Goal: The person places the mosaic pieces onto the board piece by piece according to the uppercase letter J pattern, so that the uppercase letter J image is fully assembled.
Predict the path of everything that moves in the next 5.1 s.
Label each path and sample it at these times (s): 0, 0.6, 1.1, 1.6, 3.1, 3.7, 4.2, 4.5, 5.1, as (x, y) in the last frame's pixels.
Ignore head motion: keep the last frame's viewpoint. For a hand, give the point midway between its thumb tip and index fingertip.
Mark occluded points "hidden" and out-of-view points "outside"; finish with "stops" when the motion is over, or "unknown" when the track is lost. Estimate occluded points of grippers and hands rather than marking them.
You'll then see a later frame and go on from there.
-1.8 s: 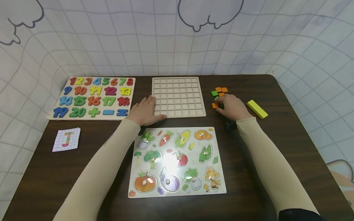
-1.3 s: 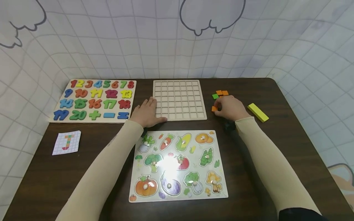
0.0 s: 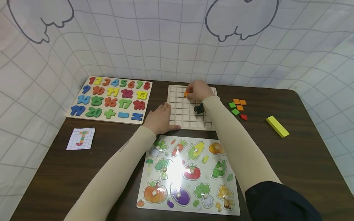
orange square tile: (243, 102) (243, 102) (243, 102) (243, 102) (216, 95) (201, 96) stops
right hand: (185, 95) (188, 93) (222, 95) (240, 102) (214, 96) (199, 96) (198, 95) (207, 92) (228, 101)

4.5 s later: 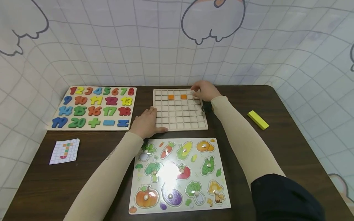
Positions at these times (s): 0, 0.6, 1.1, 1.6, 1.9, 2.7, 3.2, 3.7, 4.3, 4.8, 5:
green square tile: (216, 104) (216, 104) (216, 104) (214, 103) (206, 100) (180, 97) stops
right hand: (191, 93) (211, 100) (213, 104) (211, 104) (203, 102) (178, 98) (176, 98) (178, 96) (209, 97) (220, 101) (219, 101)

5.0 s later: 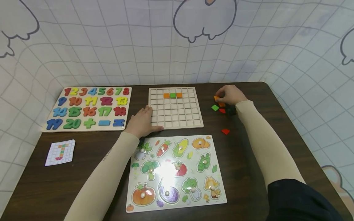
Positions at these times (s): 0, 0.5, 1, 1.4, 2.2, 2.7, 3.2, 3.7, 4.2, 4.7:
orange square tile: (217, 98) (210, 96) (189, 96) (176, 99) (173, 101) stops
right hand: (214, 99) (208, 98) (187, 98) (174, 101) (172, 102) (184, 99) (198, 102) (211, 106) (213, 109) (211, 109)

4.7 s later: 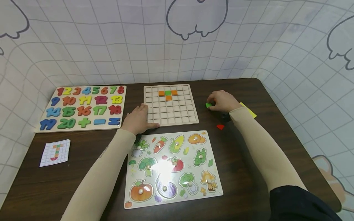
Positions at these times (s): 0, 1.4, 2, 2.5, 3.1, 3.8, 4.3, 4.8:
green square tile: (209, 105) (169, 103) stops
orange square tile: (217, 101) (217, 101) (217, 101) (218, 101) (218, 100) (213, 101) (193, 102) (172, 107)
right hand: (206, 106) (168, 104) (173, 102) (197, 101) (213, 102) (211, 103) (190, 103) (171, 108)

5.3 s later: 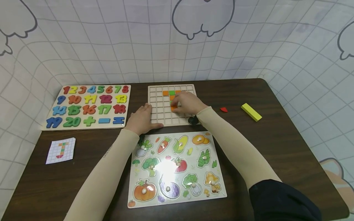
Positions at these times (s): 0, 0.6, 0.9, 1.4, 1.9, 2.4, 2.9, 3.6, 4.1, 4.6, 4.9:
red quarter-circle tile: (224, 109) hidden hidden hidden (224, 108) (222, 107) (210, 107) (182, 110) (175, 113) stops
right hand: (172, 109) (194, 102) (208, 103) (222, 106) (220, 107) (219, 108) (207, 108) (181, 111) (174, 114) stops

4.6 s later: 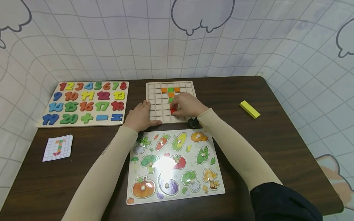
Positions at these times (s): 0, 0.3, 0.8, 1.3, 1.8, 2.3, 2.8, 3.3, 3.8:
red quarter-circle tile: hidden hidden hidden hidden hidden (227, 123) (222, 119) (209, 115) (178, 111)
right hand: (172, 112) (172, 112) (174, 111) (192, 111) (216, 120) (225, 124) (219, 119) (206, 116) (178, 112)

